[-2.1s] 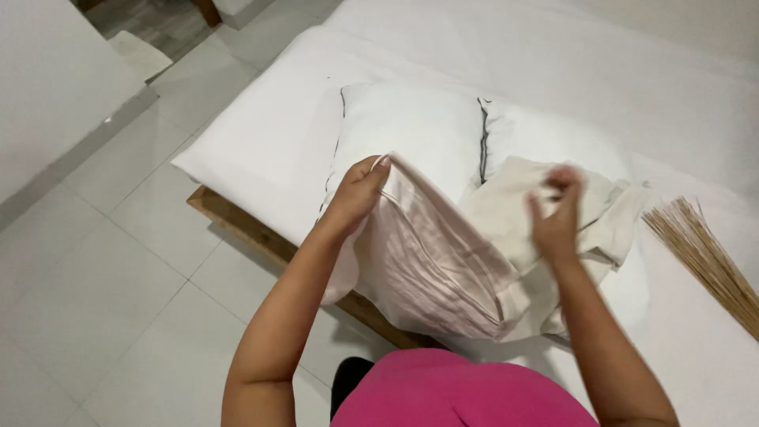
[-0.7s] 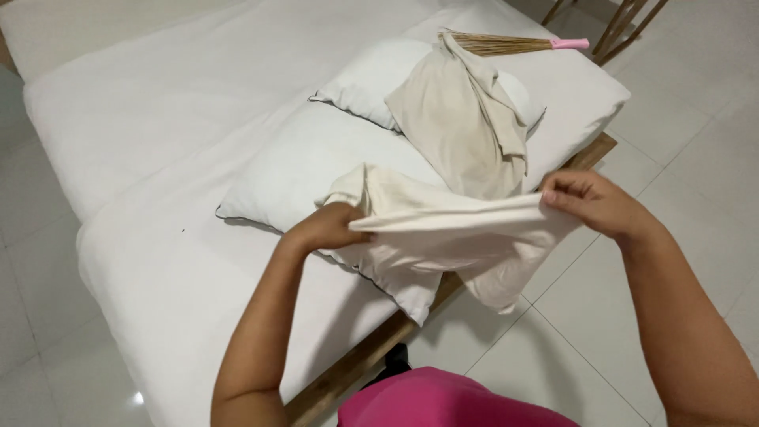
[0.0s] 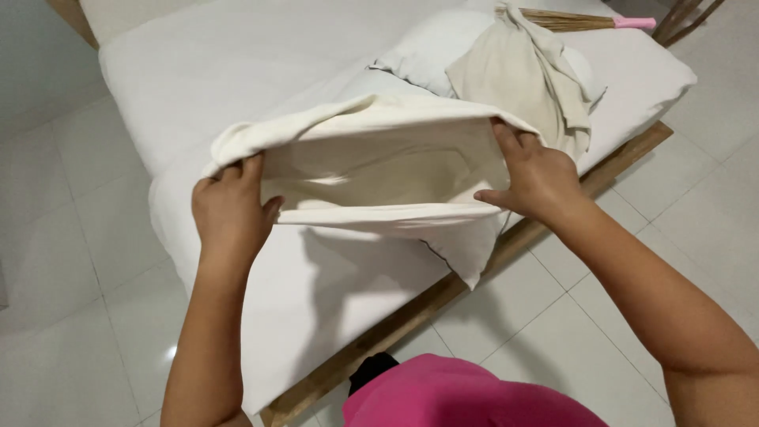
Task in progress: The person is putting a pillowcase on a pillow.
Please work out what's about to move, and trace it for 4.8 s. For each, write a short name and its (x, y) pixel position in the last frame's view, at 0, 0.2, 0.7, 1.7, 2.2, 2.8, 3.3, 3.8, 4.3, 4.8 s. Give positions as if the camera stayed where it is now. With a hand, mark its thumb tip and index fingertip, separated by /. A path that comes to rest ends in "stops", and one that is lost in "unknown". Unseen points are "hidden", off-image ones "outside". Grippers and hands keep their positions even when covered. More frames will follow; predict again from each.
cream pillowcase: (379, 166) (346, 163) (344, 118) (361, 140) (363, 135) (375, 123) (384, 163) (388, 160) (306, 150) (204, 64)
left hand: (277, 191)/(252, 141) (250, 191)/(236, 143) (265, 169)/(237, 141) (376, 154)/(369, 132) (301, 81)/(304, 81) (275, 49)/(256, 28) (394, 200)/(383, 200) (375, 213)/(383, 215) (136, 181)/(150, 167) (44, 101)/(28, 79)
right hand: (481, 197)/(504, 117) (420, 165)/(421, 94) (392, 115)/(404, 63) (417, 102)/(419, 100) (441, 70)/(438, 70) (451, 10)/(431, 14) (429, 115)/(438, 97) (429, 96)/(423, 103) outside/(337, 0) outside

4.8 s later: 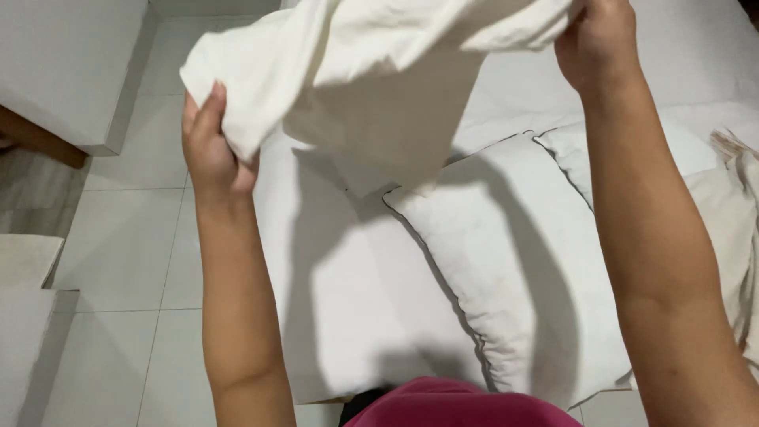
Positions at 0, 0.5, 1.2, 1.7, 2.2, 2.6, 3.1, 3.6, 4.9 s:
cream pillowcase: (379, 71) (381, 190) (373, 201) (373, 201) (373, 201) (373, 201) (373, 201) (373, 201) (357, 168)
white pillow with dark piping: (516, 261) (516, 261) (529, 255) (568, 264) (673, 334) (547, 319) (439, 289) (419, 259) (424, 257)
left hand: (224, 89)/(222, 55) (323, 272)/(305, 258) (462, 273)/(430, 280) (478, 273)/(472, 288) (496, 292)/(494, 305) (443, 321)/(445, 320) (386, 272)/(388, 266) (387, 209)/(379, 209) (384, 203)/(386, 202)
right hand: outside (496, 216)/(496, 227) (567, 215)/(583, 221) (647, 249)/(644, 257) outside (689, 330)/(684, 328) (516, 243)/(529, 237) (449, 185)/(474, 182) (447, 208)/(464, 204)

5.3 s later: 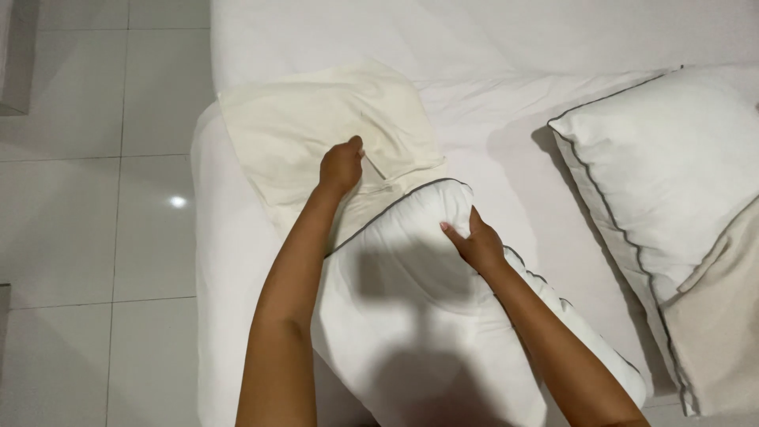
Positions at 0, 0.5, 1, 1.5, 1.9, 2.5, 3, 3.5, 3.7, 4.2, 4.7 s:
cream pillowcase: (323, 142) (323, 139) (326, 154) (337, 139) (336, 148) (350, 163) (341, 178) (406, 216) (402, 216) (365, 204) (342, 227)
white pillow with dark piping: (433, 314) (438, 353) (469, 380) (446, 345) (428, 325) (422, 318) (429, 345) (460, 359) (463, 351) (424, 312) (423, 318)
left hand: (360, 155)/(358, 156) (333, 172)/(329, 163) (378, 205)/(373, 167) (364, 158)/(367, 159) (359, 173)/(366, 164) (312, 212)/(306, 193) (382, 227)/(368, 203) (313, 230)/(305, 215) (302, 244)/(293, 229) (301, 274)/(307, 276) (289, 311)/(287, 307)
right hand: (441, 226)/(467, 207) (406, 255)/(421, 248) (399, 292)/(426, 288) (409, 210)/(410, 216) (359, 198)/(371, 170) (432, 170)/(437, 158) (436, 183)/(430, 175) (526, 209)/(521, 204) (529, 201)/(534, 188) (460, 157)/(455, 177) (423, 185)/(420, 175)

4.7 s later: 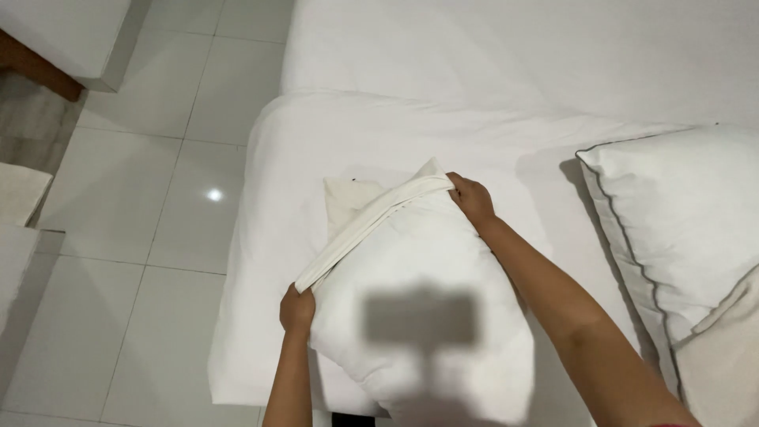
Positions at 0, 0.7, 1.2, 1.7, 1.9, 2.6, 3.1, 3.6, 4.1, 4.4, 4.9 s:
cream pillowcase: (368, 216) (382, 222) (346, 255) (353, 250) (346, 261) (359, 239) (361, 265) (353, 260) (437, 184) (425, 198) (392, 194)
white pillow with dark piping: (427, 314) (489, 348) (495, 406) (474, 395) (487, 375) (474, 375) (472, 354) (465, 343) (555, 406) (496, 421) (457, 393)
left hand: (305, 285)/(302, 283) (356, 266)/(366, 259) (299, 284)/(298, 270) (336, 296)/(347, 287) (345, 317)/(351, 303) (343, 287)/(339, 280) (400, 317)/(396, 309) (386, 299)/(378, 282) (416, 232)/(414, 219) (374, 254)/(376, 250) (372, 227)/(374, 233)
right hand: (447, 190)/(446, 181) (389, 338)/(401, 308) (455, 336)/(445, 306) (348, 360)/(333, 332) (355, 323)/(351, 296) (406, 347)/(425, 309) (414, 288)/(420, 256) (435, 251)/(449, 245) (511, 275)/(523, 277) (421, 334)/(445, 297) (368, 294)/(380, 247)

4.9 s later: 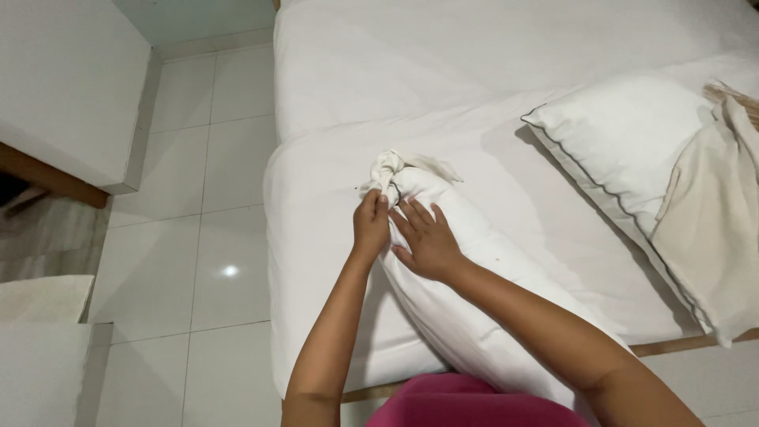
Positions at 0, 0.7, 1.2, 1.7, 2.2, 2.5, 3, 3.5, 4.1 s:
cream pillowcase: (391, 170) (393, 185) (394, 186) (386, 191) (391, 189) (376, 206) (369, 205) (350, 222) (340, 244)
white pillow with dark piping: (486, 302) (484, 305) (450, 304) (434, 312) (434, 311) (435, 315) (430, 327) (444, 322) (435, 342)
left hand: (384, 197)/(387, 204) (397, 234)/(390, 228) (340, 206)/(342, 191) (328, 212)/(334, 205) (359, 214)/(360, 209) (378, 245)/(376, 246) (376, 237)/(374, 231) (391, 212)/(390, 209) (405, 213)/(405, 213)
right hand: (395, 251)/(394, 212) (433, 237)/(431, 206) (388, 262)/(383, 228) (368, 277)/(357, 240) (350, 271)/(354, 233) (356, 270)/(358, 247) (399, 262)/(406, 234) (393, 263)/(397, 234) (405, 255)/(412, 244)

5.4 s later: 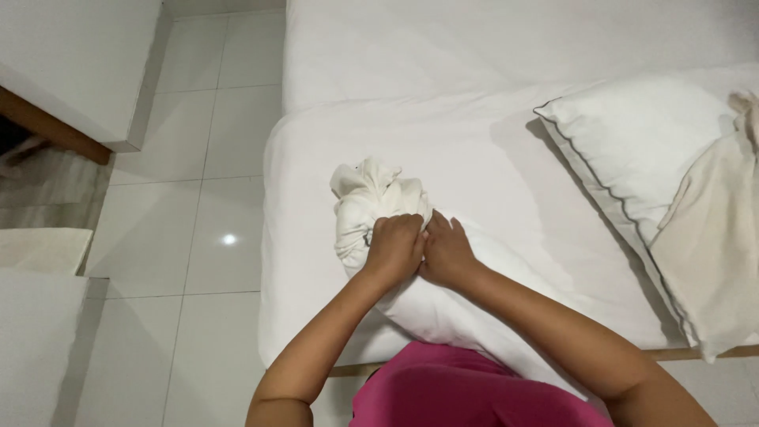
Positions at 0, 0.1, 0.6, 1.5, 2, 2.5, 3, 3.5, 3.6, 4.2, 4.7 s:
cream pillowcase: (374, 202) (373, 187) (392, 162) (392, 190) (399, 182) (389, 164) (379, 176) (357, 191) (362, 195) (372, 209) (393, 190)
white pillow with dark piping: (463, 302) (481, 299) (518, 280) (520, 285) (508, 296) (479, 292) (448, 296) (456, 296) (455, 301) (449, 316) (475, 297)
left hand: (422, 233)/(417, 229) (418, 220)/(417, 206) (398, 186)/(393, 184) (440, 238)/(429, 228) (432, 212)/(421, 198) (383, 181)/(380, 173) (376, 184)/(370, 172) (410, 184)/(407, 180) (427, 204)/(425, 199) (383, 255)/(376, 235) (396, 210)/(389, 223)
right hand: (409, 266)/(412, 228) (421, 252)/(423, 209) (433, 239)/(435, 193) (405, 221)/(403, 190) (448, 223)/(456, 189) (404, 252)/(395, 222) (372, 262)/(366, 231) (373, 256)/(387, 219) (371, 258)/(382, 228) (412, 260)/(412, 249) (407, 291)/(403, 244)

